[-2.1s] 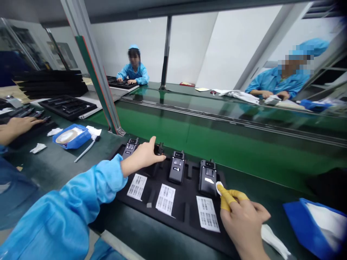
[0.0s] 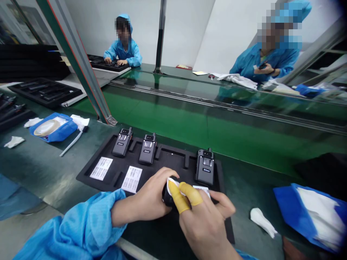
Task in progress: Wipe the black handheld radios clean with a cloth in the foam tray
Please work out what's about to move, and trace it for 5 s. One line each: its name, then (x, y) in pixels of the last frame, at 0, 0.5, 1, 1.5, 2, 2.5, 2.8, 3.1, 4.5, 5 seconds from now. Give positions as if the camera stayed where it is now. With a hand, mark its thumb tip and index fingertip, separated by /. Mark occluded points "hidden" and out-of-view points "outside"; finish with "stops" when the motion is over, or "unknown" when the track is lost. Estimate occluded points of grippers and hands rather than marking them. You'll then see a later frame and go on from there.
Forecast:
black handheld radio: (170, 192) (173, 191) (174, 195) (181, 197) (184, 157) stops
black handheld radio: (205, 168) (205, 168) (205, 168) (205, 168) (205, 168) (208, 172) (206, 162) (183, 192) (186, 204) (187, 209)
small white wiping cloth: (171, 185) (183, 179) (178, 192) (232, 188) (237, 190) (244, 192) (241, 189) (231, 192) (209, 192) (209, 190)
left hand: (167, 202)/(180, 181) (168, 200)/(179, 181) (168, 203)/(182, 183) (170, 205)/(185, 185) (187, 153)/(179, 136) (225, 176)/(214, 145) (208, 183)/(204, 146) (184, 217)/(196, 187) (185, 218)/(196, 193) (186, 220)/(199, 199)
right hand: (196, 199)/(179, 195) (195, 197)/(185, 198) (201, 205)/(184, 205) (243, 206)/(233, 204) (249, 207)/(239, 198) (251, 208)/(244, 196) (248, 205)/(242, 194) (241, 208)/(232, 195) (232, 217)/(211, 212) (228, 212)/(216, 217)

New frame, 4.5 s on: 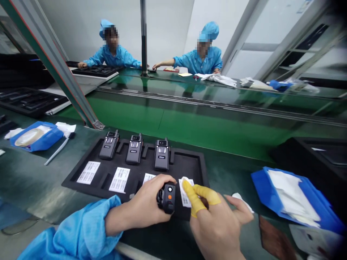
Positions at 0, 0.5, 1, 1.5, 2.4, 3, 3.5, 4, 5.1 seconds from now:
black handheld radio: (168, 198) (169, 202) (172, 201) (167, 198) (169, 200) (171, 203) (171, 202) (188, 164) hidden
small white wiping cloth: (185, 183) (186, 181) (180, 183) (335, 203) (227, 196) (182, 193) (194, 179) (214, 175) hidden
left hand: (166, 211)/(176, 186) (167, 212)/(177, 190) (171, 212)/(178, 188) (169, 203)/(177, 183) (168, 213)/(177, 186) (169, 214)/(179, 190) (169, 212)/(179, 188) (202, 161)/(191, 136) unknown
right hand: (203, 202)/(187, 200) (201, 199)/(192, 205) (193, 202)/(184, 204) outside/(333, 220) unknown

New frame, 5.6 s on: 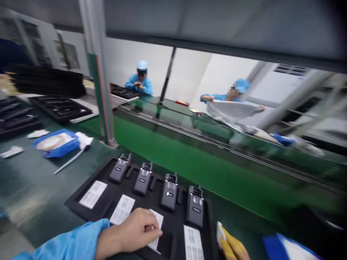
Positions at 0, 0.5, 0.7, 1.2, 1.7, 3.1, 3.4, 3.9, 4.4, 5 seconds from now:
small white wiping cloth: hidden outside outside outside (199, 189) (198, 189) (198, 189) (202, 187) (206, 187) (199, 185)
left hand: (158, 230)/(155, 237) (166, 240)/(164, 236) unknown

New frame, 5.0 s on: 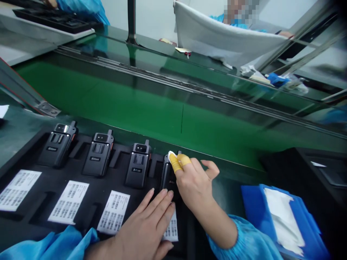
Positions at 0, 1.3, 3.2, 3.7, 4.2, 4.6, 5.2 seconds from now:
small white wiping cloth: (171, 155) (181, 160) hidden outside (205, 198) (136, 152) (142, 153)
left hand: (167, 238)/(176, 208) (165, 237)/(176, 208) (169, 229)/(175, 209) (150, 240)/(157, 211) (132, 248)/(137, 204) (130, 239)/(136, 202) (128, 232)/(137, 201)
right hand: (182, 166)/(175, 170) (196, 174)/(189, 182) unknown

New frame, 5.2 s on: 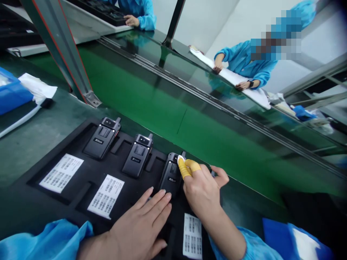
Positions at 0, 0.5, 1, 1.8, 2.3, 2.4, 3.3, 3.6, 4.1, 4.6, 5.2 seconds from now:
small white wiping cloth: (180, 160) (185, 157) (173, 159) (178, 161) (176, 156) (175, 152) (185, 160) (179, 154) (180, 162) (173, 180) (169, 177)
right hand: (191, 173)/(181, 176) (194, 174)/(186, 179) (187, 171)/(179, 174) (193, 166)/(186, 170) (191, 166)/(182, 163) (185, 165)/(178, 163) (196, 173)/(189, 177) (193, 167)/(183, 163) (195, 174)/(185, 173) (189, 191)/(179, 184) (181, 194)/(174, 199)

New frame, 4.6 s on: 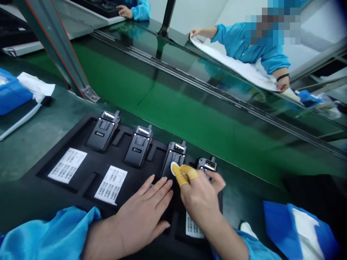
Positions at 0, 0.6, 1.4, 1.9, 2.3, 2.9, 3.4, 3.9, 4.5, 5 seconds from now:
small white wiping cloth: (173, 168) (169, 165) (145, 136) (143, 135) (147, 135) (152, 129) (151, 130) (153, 137) (149, 130) (127, 152)
left hand: (171, 222)/(175, 193) (171, 223)/(175, 192) (129, 204)/(134, 176) (128, 200)/(135, 175) (128, 198)/(136, 176) (126, 198)/(136, 175) (125, 197)/(136, 175) (125, 196)/(136, 174) (125, 197)/(137, 175) (128, 198)/(137, 175)
right hand: (189, 176)/(179, 170) (181, 180)/(175, 185) (154, 146)/(151, 148) (149, 143)/(147, 147) (152, 144)/(148, 148) (157, 138)/(151, 141) (159, 139)/(152, 142) (164, 142)/(160, 151) (155, 141)/(149, 147) (137, 161)/(132, 159)

